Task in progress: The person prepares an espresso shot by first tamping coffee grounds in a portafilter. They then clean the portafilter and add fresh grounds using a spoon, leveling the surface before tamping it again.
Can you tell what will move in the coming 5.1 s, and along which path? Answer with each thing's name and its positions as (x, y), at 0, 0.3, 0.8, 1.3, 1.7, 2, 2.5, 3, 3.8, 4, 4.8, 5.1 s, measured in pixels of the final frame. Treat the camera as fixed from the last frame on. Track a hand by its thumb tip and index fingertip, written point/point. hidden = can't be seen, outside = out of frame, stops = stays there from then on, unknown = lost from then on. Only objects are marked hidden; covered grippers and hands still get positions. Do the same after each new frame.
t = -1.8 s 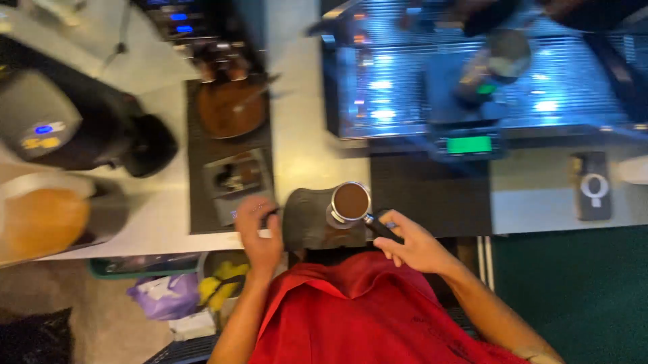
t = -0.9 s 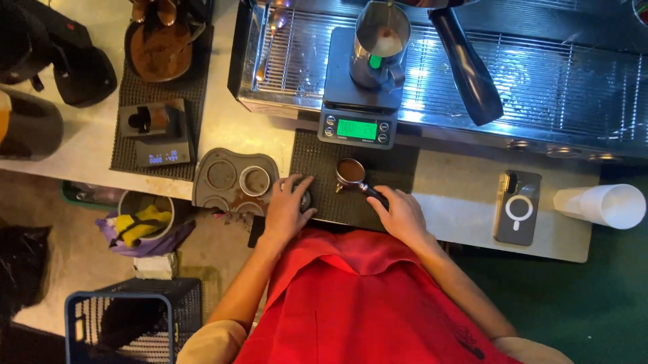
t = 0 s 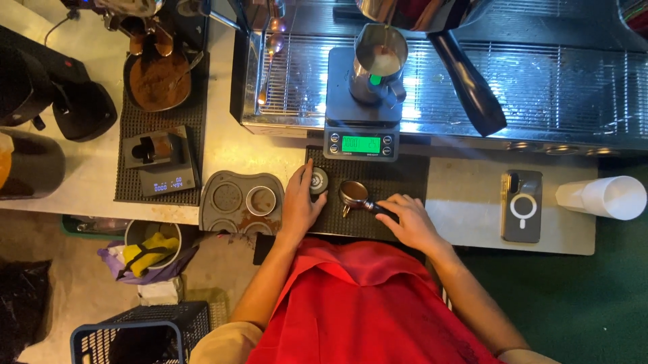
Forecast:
black scale with green display: (362, 115) (362, 115) (362, 115) (362, 115) (362, 115) (362, 115) (362, 115) (362, 115) (363, 114) (363, 113) (369, 107) (370, 104)
left hand: (323, 191)/(310, 157) (324, 196)/(304, 169) (324, 192)/(305, 169) (322, 194)/(300, 169) (322, 193)/(302, 169) (322, 192)/(300, 168) (322, 191)/(304, 168) (323, 191)/(305, 168) (332, 157)/(321, 127) (333, 156)/(321, 125) (337, 153)/(327, 125) (320, 178)/(320, 164)
right hand: (378, 215)/(377, 206) (377, 211)/(378, 202) (377, 193)/(378, 193) (378, 193)/(378, 194) (378, 193)/(379, 193) (379, 193)/(379, 193) (379, 192)/(379, 193) (379, 191)/(379, 193) (398, 160)/(408, 130) (396, 157)/(402, 130) (403, 153)/(412, 128) (401, 178)/(400, 163)

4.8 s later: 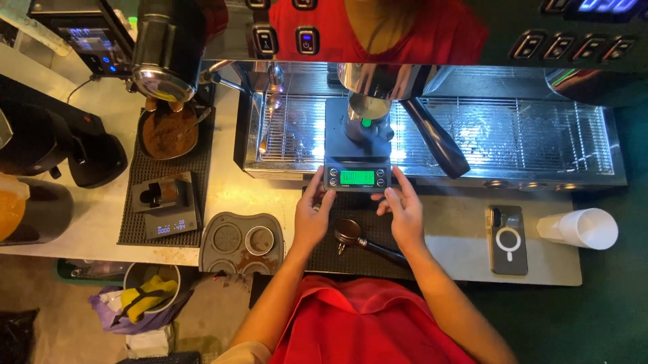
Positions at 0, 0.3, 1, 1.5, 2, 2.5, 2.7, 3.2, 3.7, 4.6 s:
left hand: (330, 193)/(320, 168) (315, 216)/(315, 203) (315, 239)/(308, 221) (318, 242)/(308, 217) (318, 240)/(307, 217) (318, 238)/(309, 217) (321, 229)/(311, 212) stops
right hand: (390, 191)/(396, 169) (390, 214)/(389, 200) (377, 229)/(377, 217) (376, 240)/(376, 220) (375, 228)/(375, 218) stops

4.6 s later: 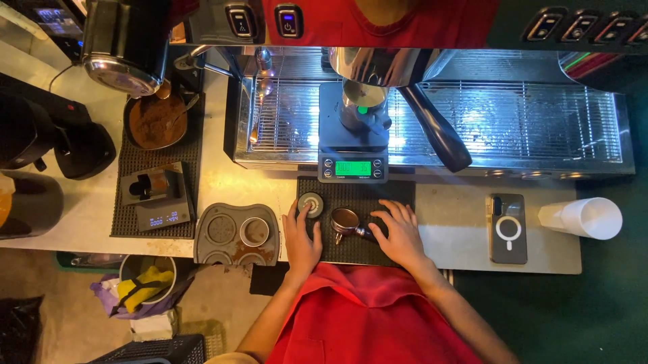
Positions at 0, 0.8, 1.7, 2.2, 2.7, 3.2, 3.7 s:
left hand: (317, 222)/(310, 205) (318, 219)/(298, 195) (321, 217)/(309, 187) (322, 215)/(304, 186) (319, 219)/(310, 188) stops

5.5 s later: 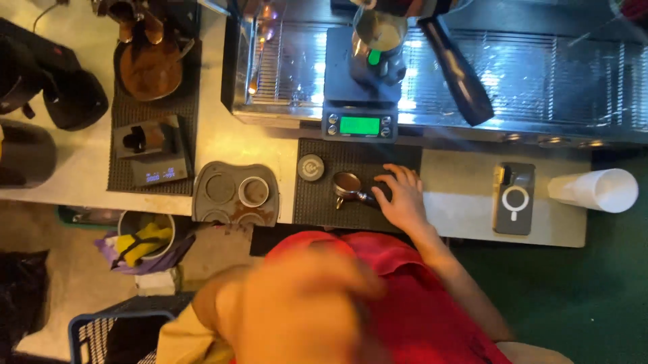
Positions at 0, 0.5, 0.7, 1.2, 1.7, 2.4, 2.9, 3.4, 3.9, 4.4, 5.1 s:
black-handled portafilter: (359, 193) (359, 193) (359, 193) (359, 193) (359, 193) (359, 193) (359, 193) (359, 193) (359, 193) (359, 193) (415, 202)
right hand: (375, 187)/(376, 179) (373, 185)/(375, 178) (372, 182)/(375, 177) (372, 186)/(373, 176) (373, 185)/(374, 176) (374, 183)/(376, 175) (375, 183)/(376, 175) (375, 184)/(376, 176) (439, 158)/(433, 155) (610, 83)/outside (422, 220)/(427, 218)

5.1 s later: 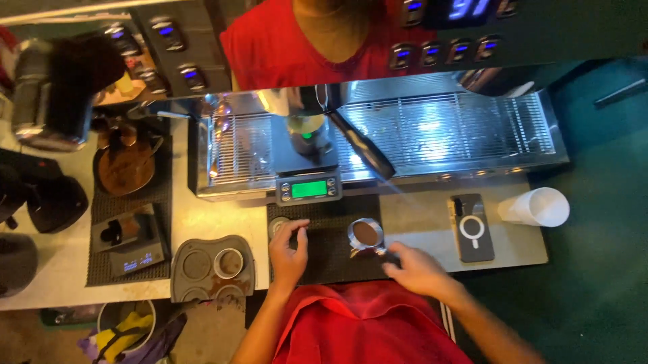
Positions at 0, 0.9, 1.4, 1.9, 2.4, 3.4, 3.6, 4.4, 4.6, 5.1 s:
black-handled portafilter: (379, 249) (440, 125) (510, 111) (519, 118) stops
black-handled portafilter: (341, 125) (341, 125) (341, 125) (341, 125) (341, 125) (341, 125) (341, 125) (322, 131) (260, 131) (271, 134)
black scale with green display: (306, 164) (306, 164) (306, 164) (306, 164) (307, 163) (424, 155) stops
steel pitcher: (308, 132) (308, 132) (308, 132) (308, 132) (310, 135) (442, 116) stops
left hand: (300, 226)/(309, 220) (399, 226)/(402, 222) (408, 215)/(410, 211) (295, 214)/(276, 204) (295, 204)/(274, 169) (397, 211)/(372, 188) (389, 229)/(379, 213) (333, 250)/(332, 242) (312, 258)/(309, 251) (261, 277)/(265, 267)
right hand: (385, 265)/(391, 262) (447, 111)/(437, 110) (539, 117)/(502, 105) (415, 191)/(401, 185) (334, 178)/(342, 156) (538, 166)/(549, 142) outside (321, 131)/(313, 146) (246, 134)/(257, 119) (239, 144)/(258, 130)

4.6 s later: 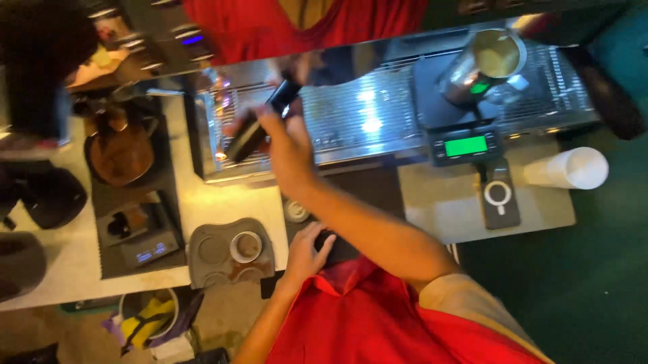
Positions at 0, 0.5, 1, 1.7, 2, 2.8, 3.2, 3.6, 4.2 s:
black-handled portafilter: (278, 101) (289, 103) (226, 267) (152, 317) (156, 314) (145, 333) (138, 332) (140, 322) (143, 315)
yellow cloth: (148, 321) (148, 321) (148, 321) (112, 348) (110, 349) (146, 314) (130, 312) (138, 310) (138, 331)
left hand: (338, 234)/(334, 226) (288, 258)/(290, 247) (183, 333)/(191, 325) (97, 353)/(113, 357) (88, 351)/outside (139, 329)/(145, 329) (129, 346)/(128, 330) (150, 342)/(144, 321) (117, 352)/(128, 345)
right hand: (264, 106)/(273, 86) (255, 118)/(273, 99) (246, 278)/(236, 281) (172, 328)/(153, 313) (178, 327)/(160, 310) (154, 347)/(151, 341) (156, 347)/(152, 341) (157, 342)/(157, 338) (170, 324)/(152, 309)

